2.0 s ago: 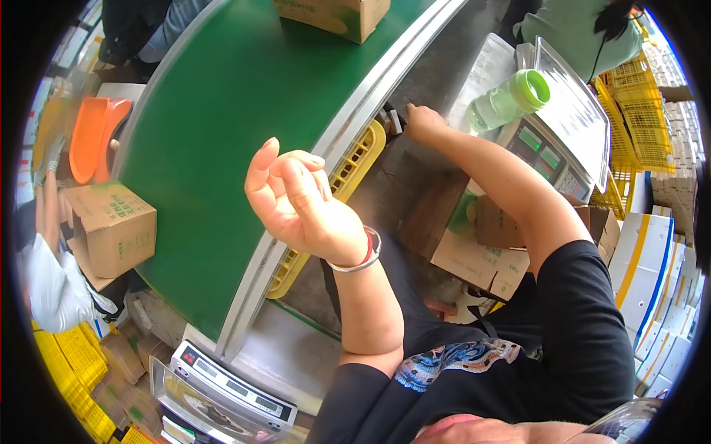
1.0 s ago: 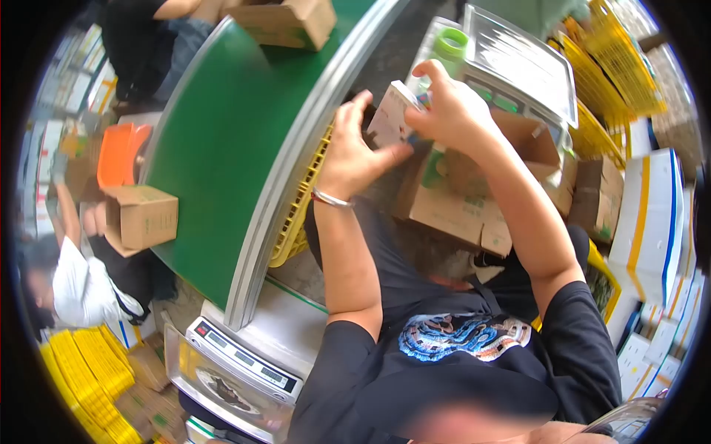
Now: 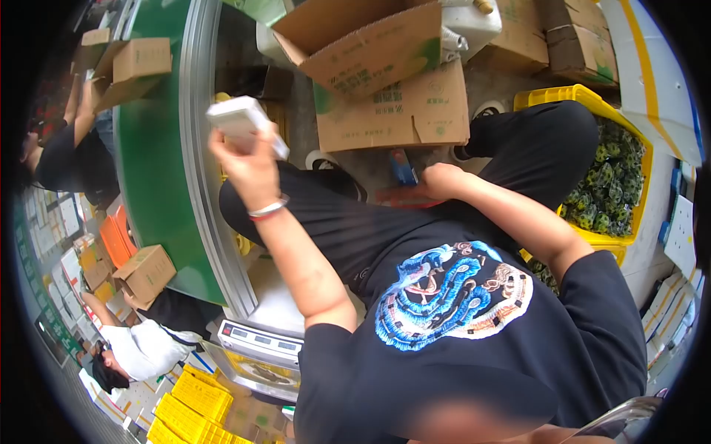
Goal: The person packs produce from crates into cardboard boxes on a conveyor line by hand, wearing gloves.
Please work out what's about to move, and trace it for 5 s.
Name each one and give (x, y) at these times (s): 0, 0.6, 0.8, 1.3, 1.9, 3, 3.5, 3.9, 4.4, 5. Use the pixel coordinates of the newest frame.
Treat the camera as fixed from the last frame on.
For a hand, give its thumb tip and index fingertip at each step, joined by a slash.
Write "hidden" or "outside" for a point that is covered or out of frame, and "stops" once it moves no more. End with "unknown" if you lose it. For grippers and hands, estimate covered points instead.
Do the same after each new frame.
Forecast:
white medicine box: (247, 124) (233, 121) (242, 129) (347, 133) (350, 140) (318, 170) (309, 174) (299, 172) (321, 157) (307, 160)
blue and orange medicine box: (402, 168) (402, 168) (360, 185) (406, 115) (404, 124) stops
large blister pack of yellow capsules: hidden hidden hidden hidden hidden hidden hidden (324, 142) (328, 121) (340, 98)
left hand: (267, 124)/(227, 122) (240, 116)/(221, 116) (251, 125)/(220, 120) (351, 154)/(331, 117) (360, 157)/(313, 123) (326, 193)/(277, 146) (320, 194)/(277, 161) (314, 185)/(278, 151) (334, 159)/(300, 118) (331, 162)/(284, 137)
right hand: (420, 190)/(426, 188) (401, 165)/(408, 160) (378, 185)/(381, 174) (406, 127)/(408, 131) (379, 111)/(358, 101) (332, 148)/(327, 150) (331, 157)/(332, 157) (334, 136)/(336, 135) (341, 109)/(341, 100) (372, 65)/(368, 61)

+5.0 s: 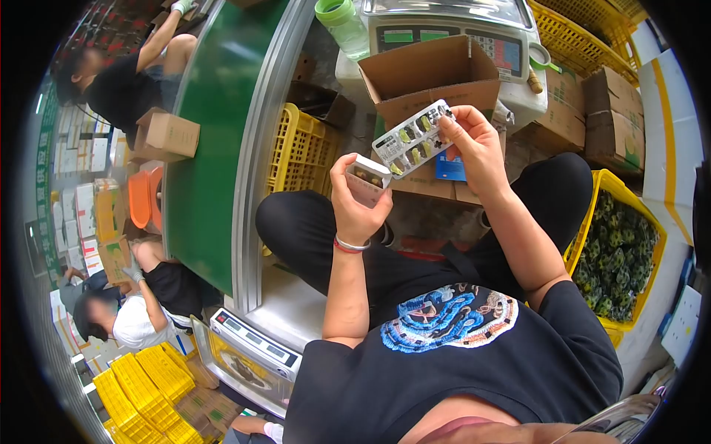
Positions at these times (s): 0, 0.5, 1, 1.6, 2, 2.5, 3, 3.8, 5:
white medicine box: (367, 182) (385, 210) (396, 221) (391, 223) (391, 223) (382, 222) (376, 224) (374, 225) (241, 252)
large blister pack of yellow capsules: (412, 139) (408, 153) (405, 178) (404, 178) (400, 180) (380, 167) (372, 167) (371, 175) (238, 236)
left hand: (386, 190)/(355, 157) (382, 174)/(397, 170) (410, 188)/(410, 179) (402, 192)/(403, 183) (400, 193)/(402, 184) (385, 189)/(383, 179) (374, 187)/(366, 175) (380, 191)/(376, 178) (233, 266)/(215, 240)
right hand: (443, 119)/(440, 116) (430, 135)/(433, 124) (415, 175)/(407, 158) (407, 179)/(404, 166) (404, 178)/(397, 168) (389, 184)/(381, 162) (381, 190)/(369, 171) (376, 177)/(379, 170) (249, 229)/(247, 216)

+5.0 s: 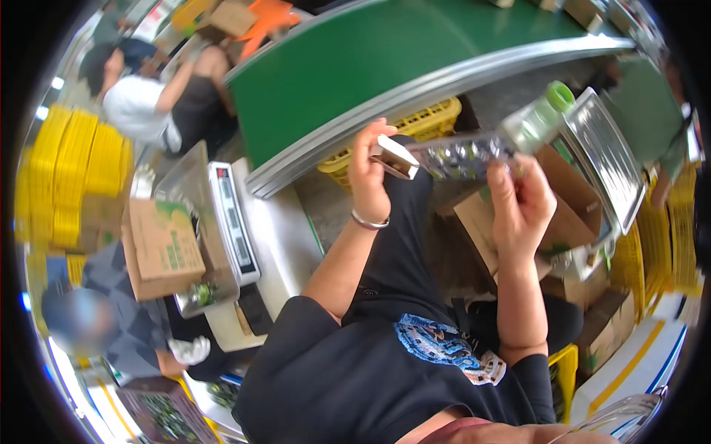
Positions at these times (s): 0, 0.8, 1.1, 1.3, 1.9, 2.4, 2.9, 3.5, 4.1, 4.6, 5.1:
white medicine box: (394, 158) (394, 175) (383, 173) (376, 172) (413, 160) (401, 150) (384, 159) (390, 156) (396, 165) (375, 153) (393, 146)
large blister pack of yellow capsules: (461, 158) hidden (319, 140) (357, 139) (441, 159) (426, 163) (397, 146) hidden hidden hidden hidden
left hand: (377, 158)/(378, 122) (379, 159)/(385, 143) (359, 150)/(375, 144) (368, 148)/(385, 141) (385, 139)/(405, 131) (367, 139)/(395, 131) (364, 148)/(384, 138) (376, 149)/(385, 146) (393, 156)/(397, 137) (379, 147)/(363, 140) (375, 146)/(373, 137)

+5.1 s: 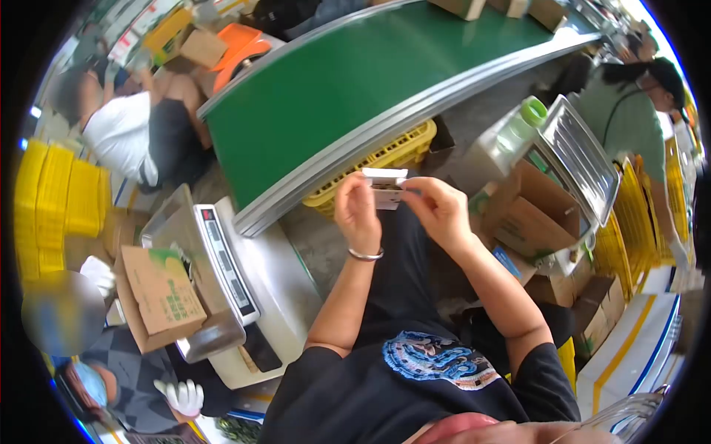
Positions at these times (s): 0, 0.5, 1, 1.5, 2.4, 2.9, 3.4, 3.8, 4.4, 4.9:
white medicine box: (384, 189) (386, 196) (385, 194) (382, 194) (471, 233) (481, 228) stops
blue and orange medicine box: (505, 262) (505, 262) (505, 262) (505, 262) (505, 262) (508, 272) (514, 280) (495, 266) stops
left hand: (364, 187)/(361, 178) (369, 190)/(365, 185) (367, 193)/(363, 178) (361, 185)/(364, 178) (476, 218)/(468, 204) (504, 280)/(519, 265) (520, 295)/(531, 269) (506, 284)/(512, 253) stops
right hand: (407, 196)/(409, 185) (399, 189)/(400, 179) (403, 193)/(402, 177) (401, 196)/(387, 181) (517, 291)/(514, 284) (570, 379)/(571, 366) (577, 400)/(578, 397) (581, 404)/(576, 403) (513, 268)/(516, 266) (524, 278)/(526, 266)

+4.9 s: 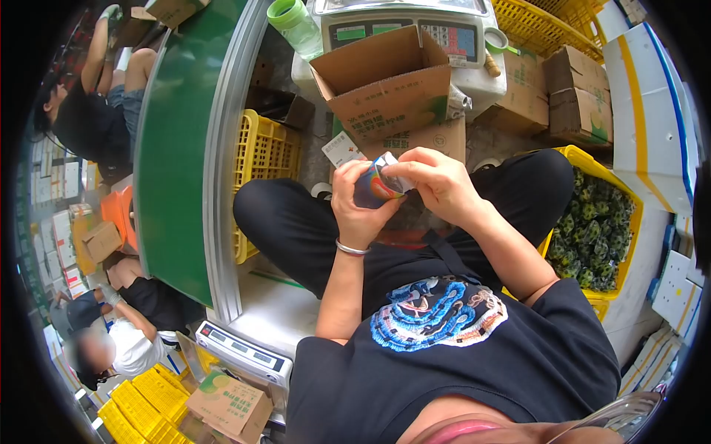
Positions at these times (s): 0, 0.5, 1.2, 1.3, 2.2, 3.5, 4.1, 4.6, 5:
blue and orange medicine box: (379, 185) (371, 192) (373, 208) (376, 208) (382, 254) (374, 253) (384, 226) (356, 215) (307, 218)
small silver blister pack: hidden hidden (389, 178) (393, 177) (387, 198) (363, 199) (383, 178) (370, 166) (313, 215)
left hand: (400, 195)/(370, 166) (383, 202)/(367, 176) (386, 223)/(363, 177) (397, 222)/(368, 179) (388, 205)/(388, 198) (368, 201)/(370, 194) (377, 182)/(372, 173) (316, 185)/(308, 175) (268, 205)/(267, 197)
right hand: (411, 174)/(393, 166) (396, 187)/(398, 179) (404, 171)/(409, 170) (407, 171)/(408, 166) (392, 194)/(390, 191) (379, 193)/(378, 186) (447, 417)/(421, 419) (382, 172)/(382, 164) (330, 216)/(324, 206)

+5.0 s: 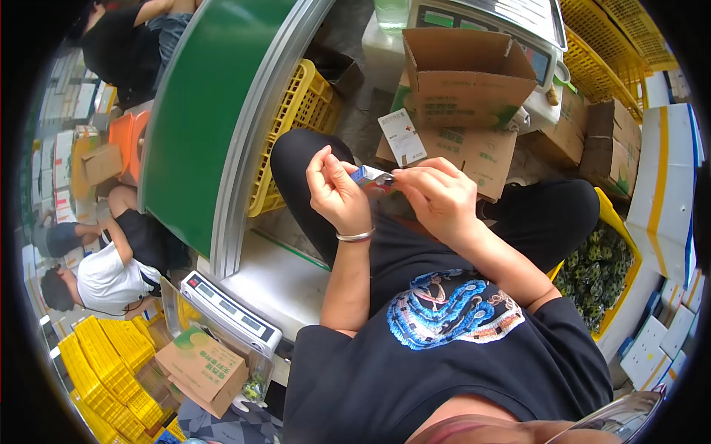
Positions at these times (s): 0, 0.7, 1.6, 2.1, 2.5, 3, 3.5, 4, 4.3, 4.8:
blue and orange medicine box: (371, 181) (382, 177) (473, 163) (476, 163) (476, 163) hidden hidden hidden hidden hidden
clear water bottle with green rim: (392, 11) (392, 11) (392, 11) outside (414, 86) (474, 412) hidden hidden hidden hidden
green bottle lid with strap: (562, 74) (562, 74) (562, 74) (562, 74) (559, 73) (581, 75) stops
left hand: (331, 156)/(329, 148) (378, 170)/(364, 147) (395, 8)/outside outside (472, 112)/outside unknown
right hand: (400, 185)/(401, 173) (407, 161)/(401, 153) (492, 150)/(487, 138) (547, 115)/(561, 108) (555, 86)/(566, 59) (578, 82)/(589, 74) stops

